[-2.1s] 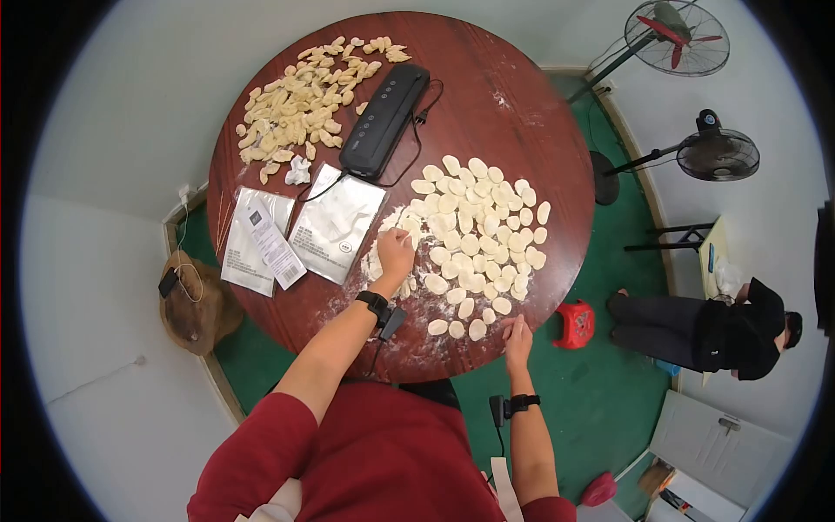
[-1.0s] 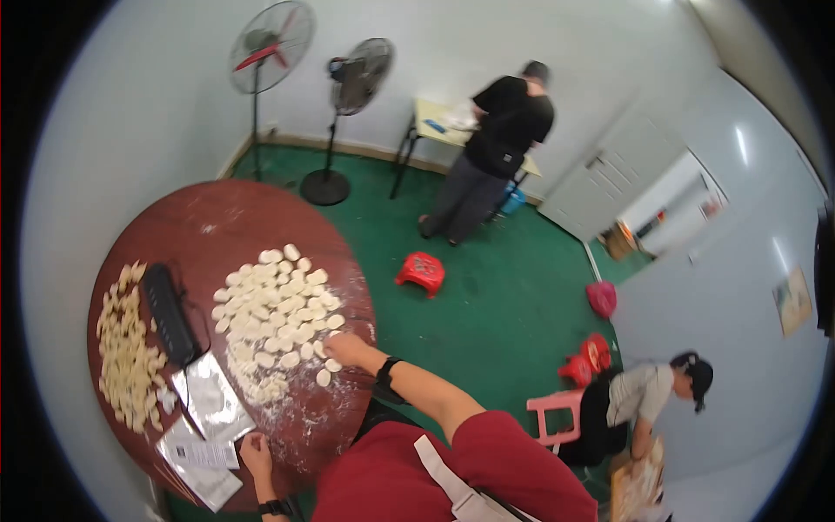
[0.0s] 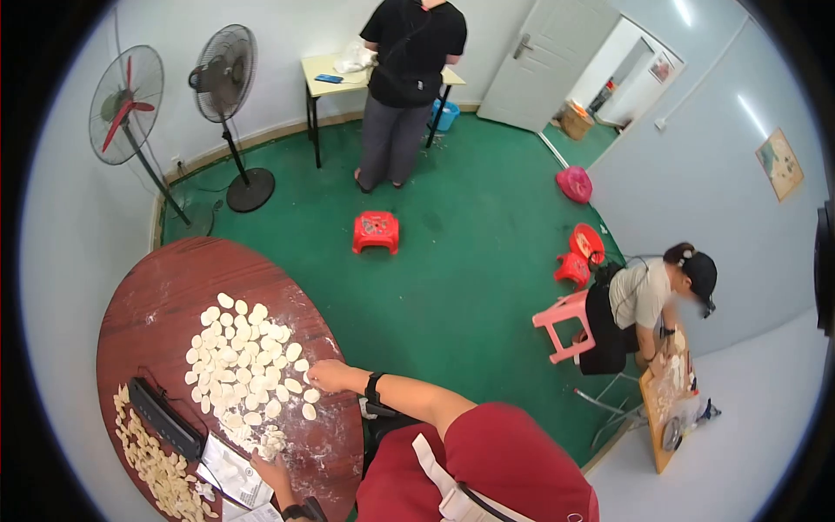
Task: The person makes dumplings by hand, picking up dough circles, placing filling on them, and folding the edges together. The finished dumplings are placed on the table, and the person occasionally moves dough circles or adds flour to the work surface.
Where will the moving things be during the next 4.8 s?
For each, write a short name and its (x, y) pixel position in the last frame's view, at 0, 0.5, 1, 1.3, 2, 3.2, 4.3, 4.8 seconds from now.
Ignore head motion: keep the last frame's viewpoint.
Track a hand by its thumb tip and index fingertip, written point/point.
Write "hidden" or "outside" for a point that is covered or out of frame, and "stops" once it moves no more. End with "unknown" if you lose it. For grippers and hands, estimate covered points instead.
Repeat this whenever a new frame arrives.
pale dough piece: hidden hidden hidden hidden hidden hidden (269, 441) (295, 447)
left hand: (277, 459)/(253, 449) (278, 448)/(256, 432) (275, 449)/(257, 432) (280, 447)/(259, 434) (286, 459)/(276, 453) (299, 471)/(296, 471) stops
right hand: (315, 383)/(316, 384) (356, 378)/(356, 377) (370, 390)/(369, 390) (361, 393)/(361, 392) (373, 388)/(372, 388) (299, 427)/(299, 423) (283, 439)/(268, 436) (298, 445)/(292, 444)

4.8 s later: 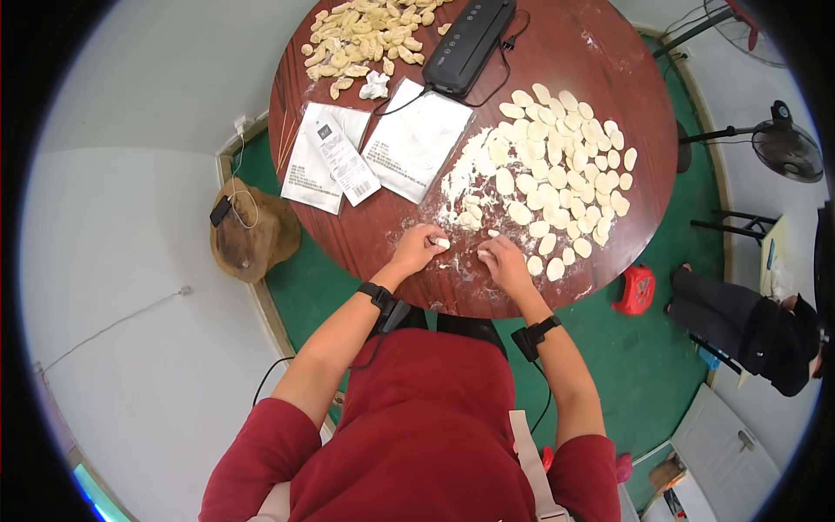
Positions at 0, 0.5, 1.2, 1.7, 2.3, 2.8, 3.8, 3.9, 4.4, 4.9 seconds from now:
pale dough piece: (484, 253) (483, 265) (481, 269) hidden hidden hidden (477, 270) (484, 270) (463, 278) (462, 279)
left hand: (442, 247)/(442, 237) (434, 255)/(441, 244) (449, 235)/(452, 221) (472, 236)/(478, 207) (480, 240)/(484, 208) (482, 237)/(482, 201) (429, 253)/(430, 244) (431, 249)/(432, 242) (429, 250)/(438, 241) (439, 243)/(444, 236)
right hand: (484, 253)/(485, 247) (478, 274)/(480, 257) (511, 246)/(519, 239) (491, 235)/(513, 224) (480, 231)/(505, 218) (487, 234)/(511, 218) (472, 271)/(484, 267) (483, 269)/(489, 266) (449, 287)/(464, 281) (453, 276)/(467, 269)

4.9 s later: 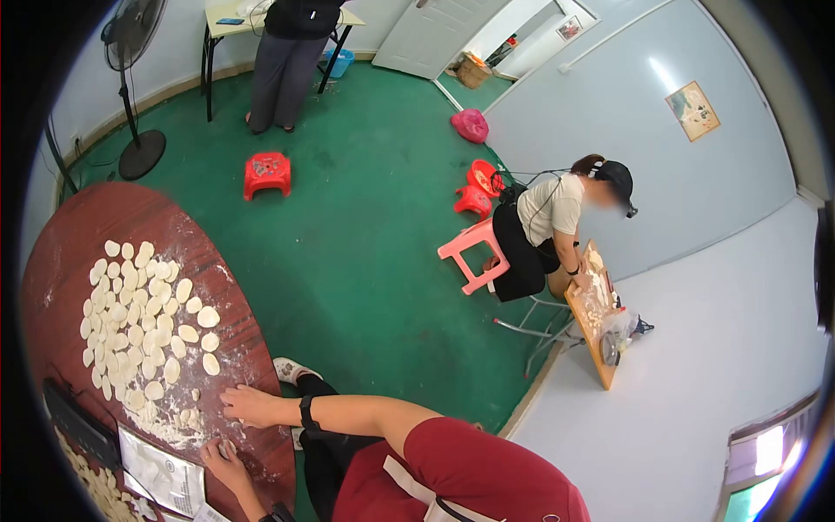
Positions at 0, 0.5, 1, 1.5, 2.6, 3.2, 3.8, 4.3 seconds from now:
pale dough piece: (223, 450) hidden hidden hidden hidden hidden (238, 462) (239, 470)
left hand: (224, 445)/(217, 441) (228, 439)/(224, 439) (202, 426)/(200, 428) (203, 431)/(199, 430) (208, 421)/(185, 419) (203, 422)/(175, 423) (196, 471)/(192, 452) (231, 423)/(225, 420)
right hand: (246, 426)/(233, 415) (200, 386)/(192, 369) (208, 418)/(207, 414) (209, 415)/(207, 413) (212, 420)/(191, 404) (209, 418)/(186, 403) (202, 386)/(202, 390) (192, 365)/(198, 393)

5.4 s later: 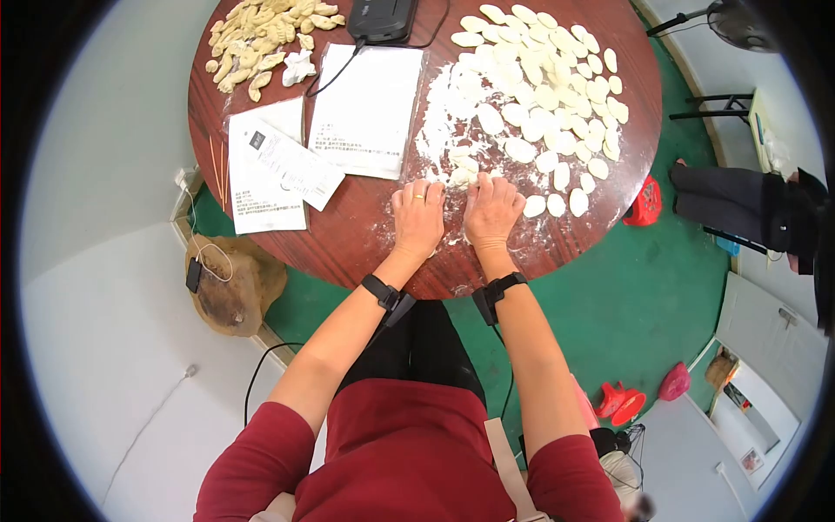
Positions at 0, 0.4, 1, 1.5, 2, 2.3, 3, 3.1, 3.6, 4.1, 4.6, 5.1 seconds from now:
pale dough piece: (429, 249) (432, 250) (415, 242) (420, 243) (424, 244) (424, 252) (465, 212) (465, 212) (465, 212) (465, 212) (456, 210) (448, 99)
pale dough piece: (478, 234) (472, 231) (484, 226) (483, 227) (481, 229) (480, 230) (497, 232) (497, 232) (491, 231) (491, 235) (504, 176) (491, 118)
left hand: (441, 199)/(441, 186) (440, 202)/(438, 189) (478, 249)/(492, 235) (453, 250)/(471, 233) (416, 227)/(419, 215) (420, 249)/(420, 235) (468, 183)/(460, 157) (483, 173)/(477, 139) (513, 194)/(497, 141) (469, 178)/(466, 159) (460, 215)/(454, 200) (449, 108)/(448, 86)
right hand: (469, 188)/(480, 172) (485, 182)/(496, 172) (514, 181)/(510, 178) (483, 181)/(489, 168) (441, 209)/(458, 175) (495, 184)/(500, 167) (569, 214)/(556, 208) (560, 216)/(550, 212) (495, 235)/(504, 221) (492, 237)/(501, 224) (508, 173)/(511, 169) (509, 138)/(512, 130)

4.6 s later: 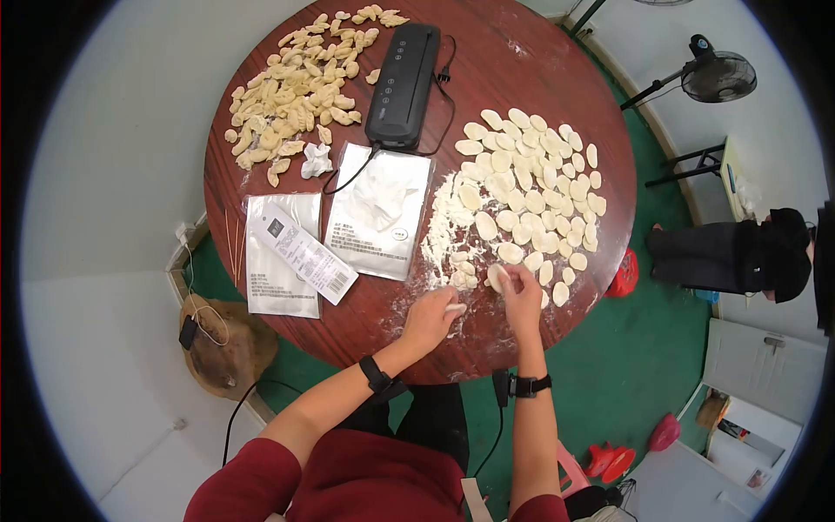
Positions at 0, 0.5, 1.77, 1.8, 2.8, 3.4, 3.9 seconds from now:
pale dough piece: (455, 308) (450, 210) (469, 196) stops
pale dough piece: (497, 278) (486, 225) stops
small dough lump: (490, 280) (490, 280) (487, 283) (487, 284) (496, 296) stops
pale dough piece: hidden hidden (471, 305) (471, 305) (469, 307) (476, 329) (476, 329)
left hand: (459, 313)/(454, 301) (452, 219)/(452, 199) (445, 318)/(444, 302) (444, 319)/(443, 303) (434, 313)/(434, 300) (433, 302)/(438, 293) (438, 289)/(441, 284)
right hand: (500, 277)/(503, 273) (502, 244)/(505, 237) (482, 289)/(491, 278) (485, 289)/(493, 278) (467, 311)/(473, 304) (501, 301)/(506, 297) (511, 308)/(515, 311)

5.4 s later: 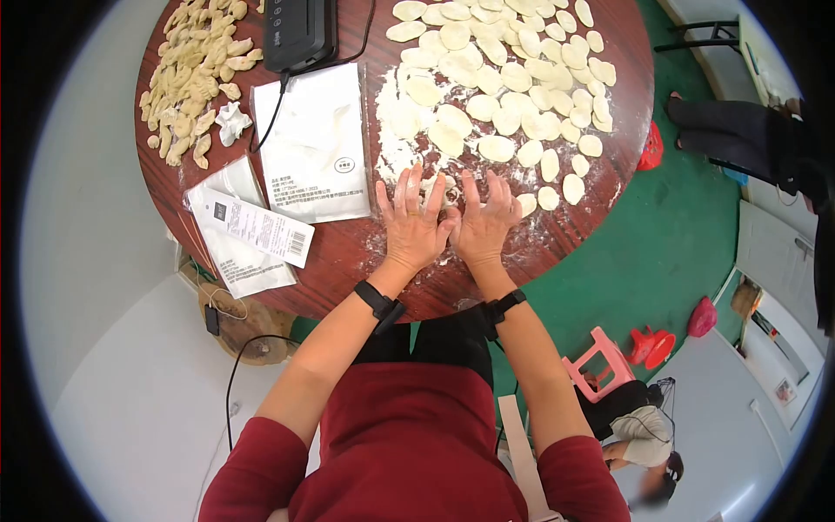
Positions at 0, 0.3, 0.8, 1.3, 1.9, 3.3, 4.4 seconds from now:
pale dough piece: hidden hidden hidden (410, 245) (403, 190) hidden hidden
pale dough piece: hidden hidden (477, 246) (476, 245) (457, 234) (470, 259) hidden
left hand: (455, 216)/(443, 176) (458, 212)/(445, 170) (439, 215)/(442, 200) (406, 241)/(405, 227) (404, 191)/(398, 185) (435, 229)/(434, 200) (458, 216)/(438, 173)
right hand: (451, 204)/(467, 173) (458, 196)/(481, 167) (531, 200)/(536, 182) (483, 245)/(492, 234) (457, 231)/(464, 227) (486, 209)/(493, 193) (452, 207)/(465, 176)

